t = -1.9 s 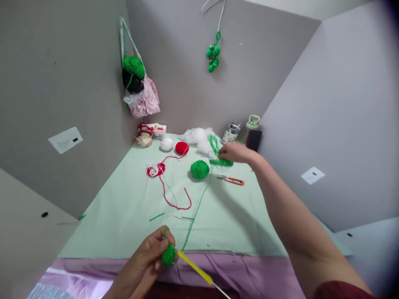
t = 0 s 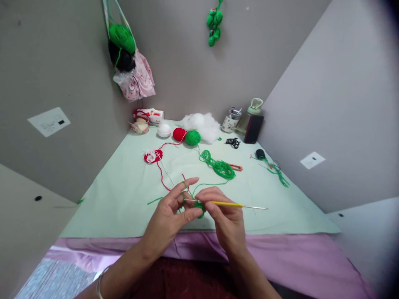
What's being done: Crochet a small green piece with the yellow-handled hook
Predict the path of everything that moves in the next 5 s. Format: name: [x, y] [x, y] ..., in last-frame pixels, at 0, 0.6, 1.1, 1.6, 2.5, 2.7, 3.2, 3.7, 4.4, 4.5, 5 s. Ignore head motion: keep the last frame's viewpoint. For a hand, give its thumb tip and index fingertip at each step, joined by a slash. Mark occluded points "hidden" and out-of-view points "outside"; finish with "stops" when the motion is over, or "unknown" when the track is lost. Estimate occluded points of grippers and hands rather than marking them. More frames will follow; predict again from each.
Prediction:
yellow-handled crochet hook: [228, 204] [231, 194] [243, 215] [242, 203] [228, 198] [226, 193] [232, 193] [234, 187] [245, 192] [248, 196] [255, 226]
small green crochet piece: [199, 208] [198, 207] [194, 206] [195, 206] [197, 207] [199, 205] [201, 202] [202, 201] [206, 201] [207, 202] [205, 198]
left hand: [204, 207]/[198, 179] [199, 204]/[196, 181] [198, 204]/[198, 186] [198, 200]/[196, 179] [201, 204]/[201, 186] [199, 203]/[200, 185] [202, 203]/[198, 179] [204, 200]/[202, 180] [208, 201]/[208, 183] [208, 202]/[208, 183] [206, 198]/[208, 182]
right hand: [205, 202]/[199, 201] [220, 192]/[210, 198] [215, 208]/[203, 213] [220, 199]/[209, 203] [209, 197]/[201, 198] [211, 191]/[204, 193] [218, 190]/[211, 192] [226, 185]/[217, 192] [231, 192]/[220, 196] [230, 194]/[219, 197] [222, 210]/[211, 210]

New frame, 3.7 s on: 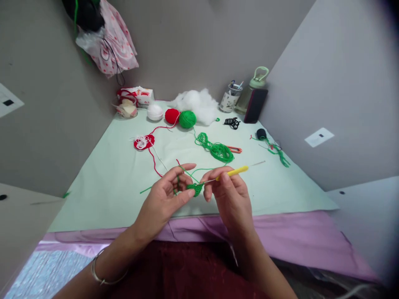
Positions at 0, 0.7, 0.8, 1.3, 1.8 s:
yellow-handled crochet hook: [232, 173] [245, 178] [249, 183] [256, 217] [226, 239]
small green crochet piece: [195, 189] [200, 189] [201, 190] [198, 187] [204, 191]
left hand: [197, 188]/[195, 166] [202, 189]/[202, 169] [202, 190]/[202, 169] [200, 186]/[201, 169] [207, 189]/[201, 165]
right hand: [222, 171]/[211, 179] [229, 178]/[216, 183] [228, 181]/[214, 185] [218, 199]/[204, 201] [205, 204]/[200, 196]

